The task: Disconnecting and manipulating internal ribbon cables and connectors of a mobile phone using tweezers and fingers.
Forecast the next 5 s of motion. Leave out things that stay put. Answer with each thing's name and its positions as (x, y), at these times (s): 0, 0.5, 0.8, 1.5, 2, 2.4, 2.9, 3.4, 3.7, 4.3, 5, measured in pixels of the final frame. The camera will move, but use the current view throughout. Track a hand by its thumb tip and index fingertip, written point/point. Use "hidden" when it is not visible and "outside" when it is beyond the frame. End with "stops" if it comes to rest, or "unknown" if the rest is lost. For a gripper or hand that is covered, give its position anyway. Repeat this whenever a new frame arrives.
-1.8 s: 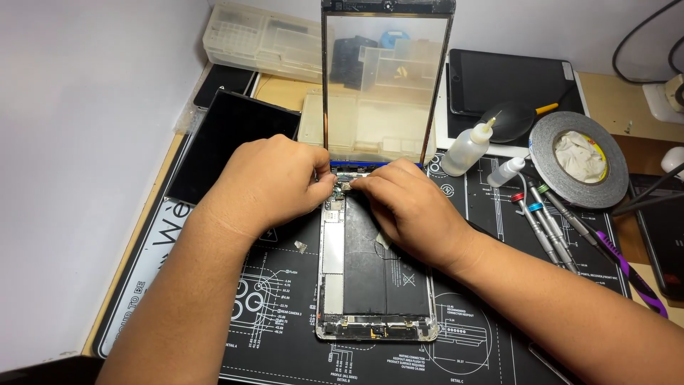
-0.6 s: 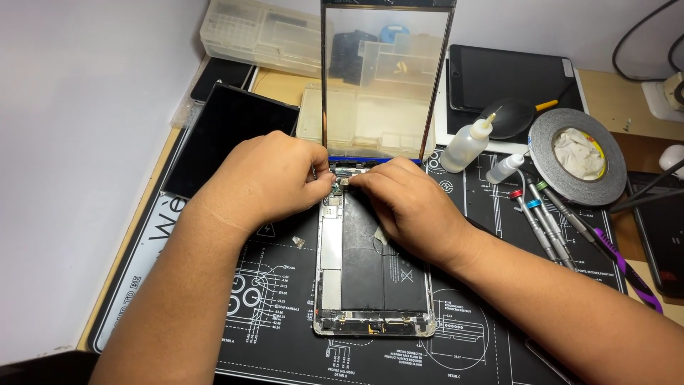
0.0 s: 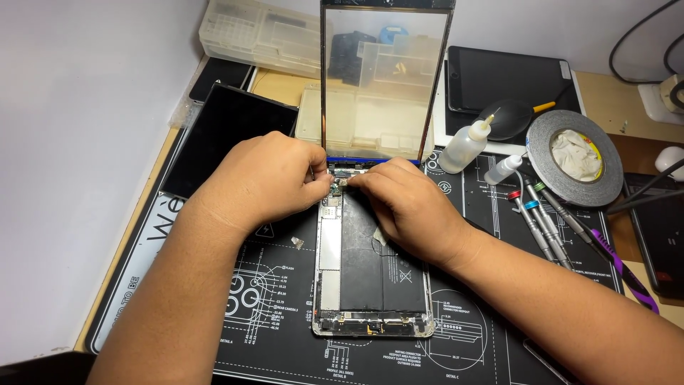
black ribbon cable with silver connector: (344, 182) (344, 181) (343, 181) (344, 183) (344, 184) (349, 185) (363, 213) (365, 226) stops
left hand: (317, 175)/(311, 188) (318, 175)/(310, 190) (318, 175)/(310, 189) (319, 174)/(309, 191) (324, 199)/(320, 199) (326, 195)/(323, 199) (330, 190)/(317, 196) (328, 181)/(315, 193) (327, 181)/(314, 194) (317, 180)/(307, 196) (330, 190)/(318, 198)
right hand: (364, 189)/(349, 184) (364, 187)/(349, 183) (364, 189)/(349, 184) (365, 189)/(348, 185) (366, 190)/(349, 187) (368, 192)/(355, 188) (375, 199)/(358, 158) (347, 237)/(347, 202) (347, 237)/(344, 201) (346, 237)/(343, 198) (349, 235)/(350, 202)

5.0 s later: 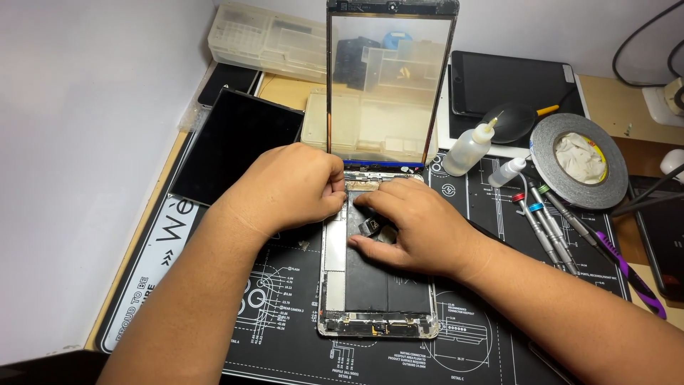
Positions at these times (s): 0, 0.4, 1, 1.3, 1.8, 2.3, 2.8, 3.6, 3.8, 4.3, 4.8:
black ribbon cable with silver connector: (370, 226) (373, 223) (370, 223) (370, 223) (368, 224) (367, 224) (367, 226) (364, 225) (365, 224) (368, 221) (409, 193)
left hand: (336, 192)/(324, 199) (340, 191)/(325, 197) (348, 182)/(329, 187) (341, 184)/(326, 190) (322, 191)/(314, 197) (326, 182)/(318, 192) (327, 180)/(318, 190) (321, 200)/(326, 199) (322, 202)/(325, 199) stops
right hand: (355, 236)/(356, 204) (355, 233)/(359, 206) (357, 235)/(359, 206) (357, 235)/(359, 206) (354, 233)/(350, 200) (353, 234)/(347, 195) (354, 235)/(348, 195) (352, 235)/(349, 199) (351, 235)/(348, 200) (356, 229)/(356, 198) (385, 193)/(385, 181)

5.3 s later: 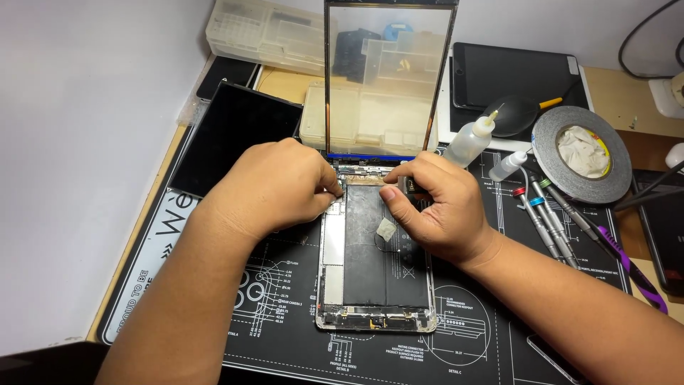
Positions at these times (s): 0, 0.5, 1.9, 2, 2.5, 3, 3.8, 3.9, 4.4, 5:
black ribbon cable with silver connector: (408, 187) (406, 189) (404, 189) (405, 189) (379, 188) (381, 189) (379, 189) (380, 189) (380, 189) (414, 182)
left hand: (324, 199)/(333, 193) (330, 181)/(329, 179) (324, 170)/(321, 174) (324, 170)/(321, 174) (325, 176)/(324, 177) (325, 178)/(322, 179) (325, 178)/(320, 181) (325, 177)/(320, 181) (324, 173)/(319, 178) (322, 159)/(317, 171)
right hand: (383, 182)/(385, 181) (383, 186)/(385, 184) (383, 176)/(375, 179) (384, 174)/(375, 178) (378, 185)/(366, 174) (372, 193)/(368, 177) (373, 195)/(369, 180) (373, 196)/(371, 180) (374, 193)/(372, 180) (397, 183)/(391, 167)

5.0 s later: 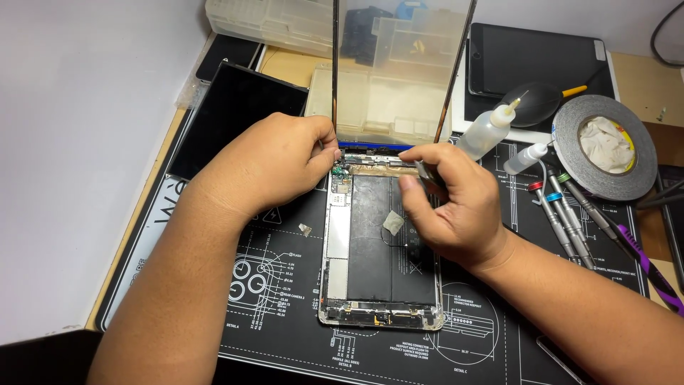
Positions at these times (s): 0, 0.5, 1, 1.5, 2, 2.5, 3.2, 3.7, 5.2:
black ribbon cable with silver connector: (426, 175) (439, 174) (429, 177) (420, 186) (386, 184) (362, 182) (355, 174) stops
left hand: (328, 148)/(323, 160) (321, 159)/(320, 158) (316, 169)/(319, 170) (321, 170)/(328, 167) (322, 168)/(325, 169) (323, 171)/(325, 170) (324, 171)/(326, 167) (325, 169)/(326, 167) (330, 172)/(327, 168)
right hand: (408, 176)/(402, 158) (426, 173)/(416, 163) (407, 169)/(398, 175) (397, 177)/(389, 183) (394, 192)/(381, 170) (379, 187)/(368, 185) (383, 183)/(363, 181) (380, 177)/(361, 180) (372, 181)/(362, 183)

